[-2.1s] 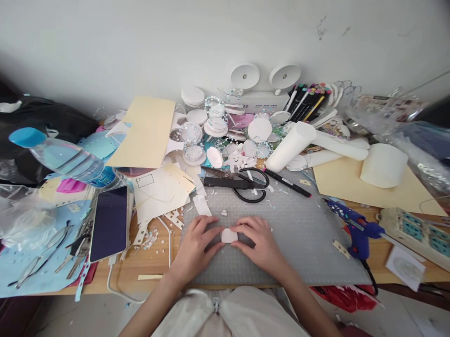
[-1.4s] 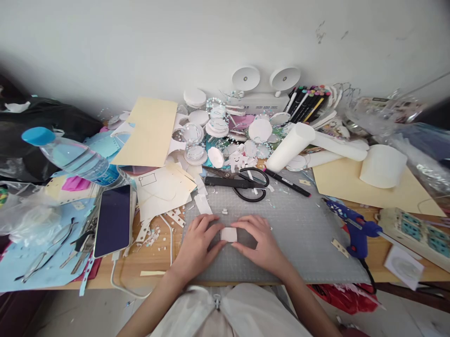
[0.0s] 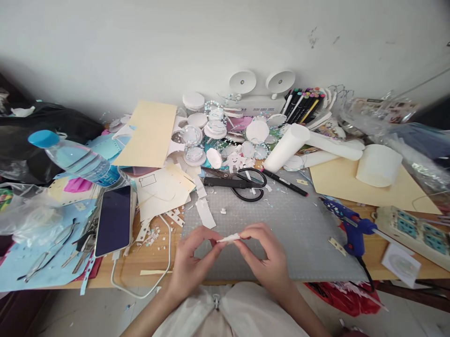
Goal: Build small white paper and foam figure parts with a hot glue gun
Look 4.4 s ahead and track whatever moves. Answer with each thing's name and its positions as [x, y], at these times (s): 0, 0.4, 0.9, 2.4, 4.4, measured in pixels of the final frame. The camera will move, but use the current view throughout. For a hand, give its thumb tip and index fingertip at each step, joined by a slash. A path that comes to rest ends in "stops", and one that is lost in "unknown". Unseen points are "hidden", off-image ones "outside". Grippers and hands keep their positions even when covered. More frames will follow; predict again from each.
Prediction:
small white foam rectangle: [226, 240] [230, 235] [223, 228] [219, 221] hidden
small white foam rectangle: [231, 238] [234, 242] [254, 220] [244, 224] hidden
pale yellow paper sheet: [148, 135] [148, 135] [148, 135] [103, 105] [101, 138]
white foam sheet with round holes: hidden hidden hidden [148, 135] [257, 213]
left hand: [222, 243]/[223, 242] [221, 246]/[223, 243] [218, 225]/[217, 227] [64, 136]/[72, 119] [179, 216]/[187, 211]
right hand: [240, 239]/[238, 239] [244, 246]/[240, 249] [263, 220]/[261, 220] [277, 228]/[281, 236] unknown

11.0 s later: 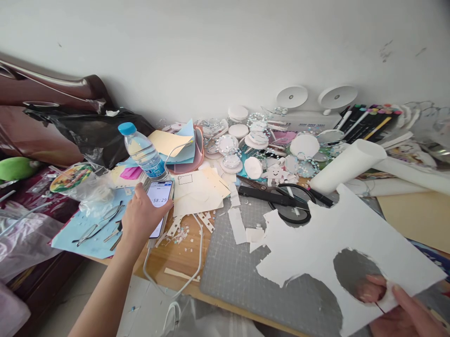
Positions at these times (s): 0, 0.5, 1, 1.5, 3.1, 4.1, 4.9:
white foam sheet with round holes: hidden [332, 247] [288, 270] [262, 255] [285, 250] [238, 262] [227, 255]
black utility knife: [271, 197] [271, 197] [271, 197] [271, 197] [271, 197] [271, 197] [279, 186]
left hand: [171, 199]/[142, 184] [171, 198]/[144, 187] [228, 264]/[225, 235] [225, 264]/[214, 242] [241, 325]/[263, 308] [224, 259]/[234, 229] [218, 257]/[223, 229]

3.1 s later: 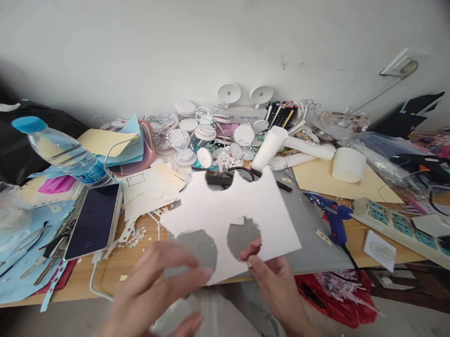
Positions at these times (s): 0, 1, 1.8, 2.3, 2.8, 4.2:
white foam sheet with round holes: [225, 220] [189, 244] [178, 241] [196, 250] [180, 244] [148, 232]
black utility knife: [220, 180] [220, 180] [218, 170] [310, 228] [246, 253] [303, 244]
left hand: [190, 293]/[205, 269] [179, 247]/[184, 216] [174, 247]/[174, 219] [195, 249]/[205, 225] [222, 253]/[227, 240] [216, 222]/[212, 220]
right hand: [251, 255]/[253, 248] [280, 209]/[277, 223] [229, 177]/[227, 171] [308, 227]/[305, 218] [273, 276]/[250, 244] [310, 248]/[294, 232]

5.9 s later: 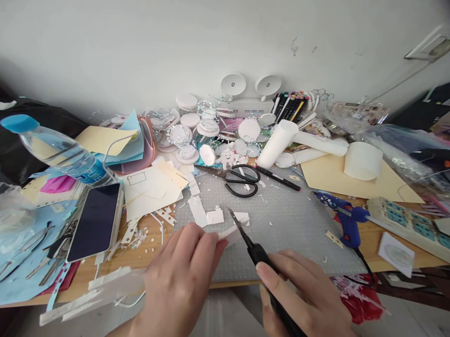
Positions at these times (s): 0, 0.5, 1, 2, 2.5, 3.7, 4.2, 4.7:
white foam sheet with round holes: [137, 278] [139, 273] [138, 274] [139, 262] [139, 263] [124, 187] [249, 297] [237, 284]
black utility knife: hidden [265, 273] [267, 272] [262, 282] [263, 291] hidden [438, 305] [314, 265]
left hand: [219, 240]/[213, 247] [218, 238]/[213, 249] [218, 237]/[212, 248] [217, 230]/[210, 238] [219, 232]/[212, 240] [111, 181]/[88, 180] [222, 250]/[213, 250] [225, 245]/[217, 250]

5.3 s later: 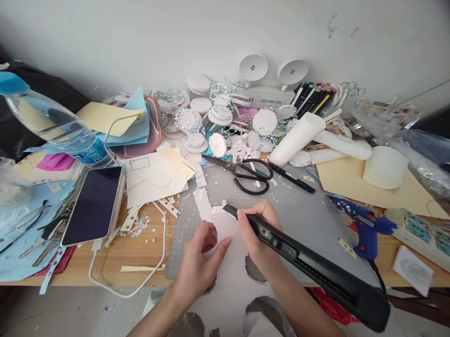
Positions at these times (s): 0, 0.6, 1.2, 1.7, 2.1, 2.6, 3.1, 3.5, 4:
white foam sheet with round holes: [233, 276] [231, 278] [232, 280] [231, 279] [231, 278] [243, 304] outside [269, 321] [191, 157]
black utility knife: [309, 262] [293, 257] [300, 260] [303, 259] [319, 244] [327, 295] [358, 328] [338, 312] [360, 291]
small white foam strip: hidden hidden hidden hidden hidden hidden [161, 237] [235, 322] [162, 171]
left hand: [227, 238]/[217, 243] [227, 238]/[216, 244] [225, 238]/[213, 227] [225, 237]/[213, 227] [226, 237]/[214, 226] [243, 266]/[230, 262] [172, 241]/[186, 252] [239, 334]/[249, 320] [156, 162]/[164, 159]
right hand: [241, 213]/[248, 220] [231, 213]/[238, 219] [235, 218]/[240, 225] [235, 220]/[243, 228] [249, 214]/[253, 224] [281, 213]/[289, 213] [307, 236]/[315, 237] [303, 229]/[311, 228] [319, 221]/[325, 220]

